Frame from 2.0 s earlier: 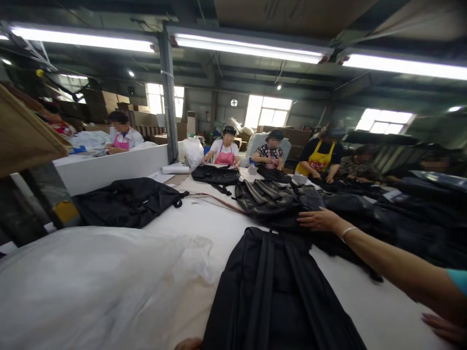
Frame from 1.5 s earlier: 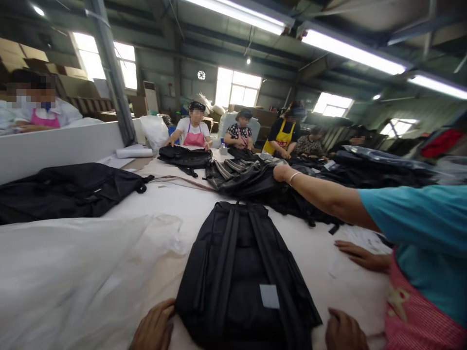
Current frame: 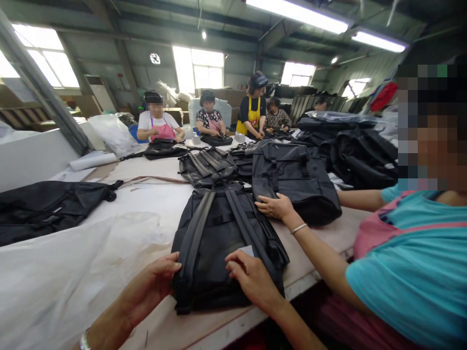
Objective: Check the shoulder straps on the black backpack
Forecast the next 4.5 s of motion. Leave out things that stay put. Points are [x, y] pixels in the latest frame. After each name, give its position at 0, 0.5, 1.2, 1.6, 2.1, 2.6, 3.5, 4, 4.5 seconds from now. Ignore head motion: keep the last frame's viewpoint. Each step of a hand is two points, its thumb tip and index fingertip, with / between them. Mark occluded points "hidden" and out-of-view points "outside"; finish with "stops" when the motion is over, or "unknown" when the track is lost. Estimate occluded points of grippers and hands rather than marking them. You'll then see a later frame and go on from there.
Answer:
left hand: [183, 267]/[190, 261] [180, 261]/[188, 255] [183, 265]/[189, 259] [181, 262]/[188, 254] [181, 257]/[189, 247] [192, 247]/[195, 239] [185, 242]/[188, 241] [179, 236]/[183, 242] [185, 237]/[192, 245]
right hand: [232, 264]/[227, 266] [200, 255]/[192, 265] [193, 254]/[190, 256] [200, 252]/[198, 252] [193, 259]/[194, 255] [197, 259]/[196, 258] [185, 273]/[190, 255] [181, 270]/[186, 261] [181, 282]/[190, 275]

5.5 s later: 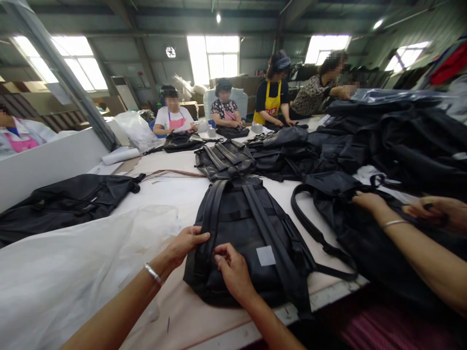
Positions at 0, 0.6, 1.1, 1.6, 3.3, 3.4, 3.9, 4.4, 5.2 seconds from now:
left hand: [213, 236]/[211, 241] [211, 234]/[206, 241] [192, 223]/[198, 232] [197, 234]/[196, 241] [199, 245]/[205, 244] stops
right hand: [219, 256]/[217, 253] [206, 263]/[209, 258] [204, 262]/[200, 260] [204, 261]/[199, 262] [221, 256]/[219, 247] [219, 256]/[219, 246] [217, 252]/[214, 243] [219, 255]/[217, 245] [222, 244]/[224, 236]

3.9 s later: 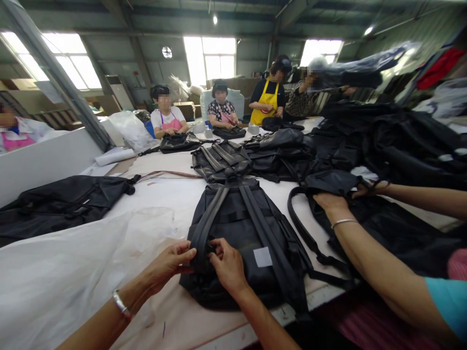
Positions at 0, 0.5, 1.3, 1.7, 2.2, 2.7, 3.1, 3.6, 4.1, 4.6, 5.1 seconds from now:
black backpack with grey patch: [242, 244] [242, 244] [244, 246] [236, 248] [229, 254] [226, 259] [221, 259] [213, 261] [209, 257] [218, 260] [229, 251]
right hand: [214, 254]/[211, 245] [216, 257]/[214, 247] [219, 246]/[221, 238] [207, 241]/[213, 232] [203, 236]/[208, 231] [199, 245]/[203, 237] [201, 245]/[207, 244] [196, 246]/[203, 242] [207, 247]/[212, 241] [201, 246]/[202, 241] [214, 248]/[218, 242]

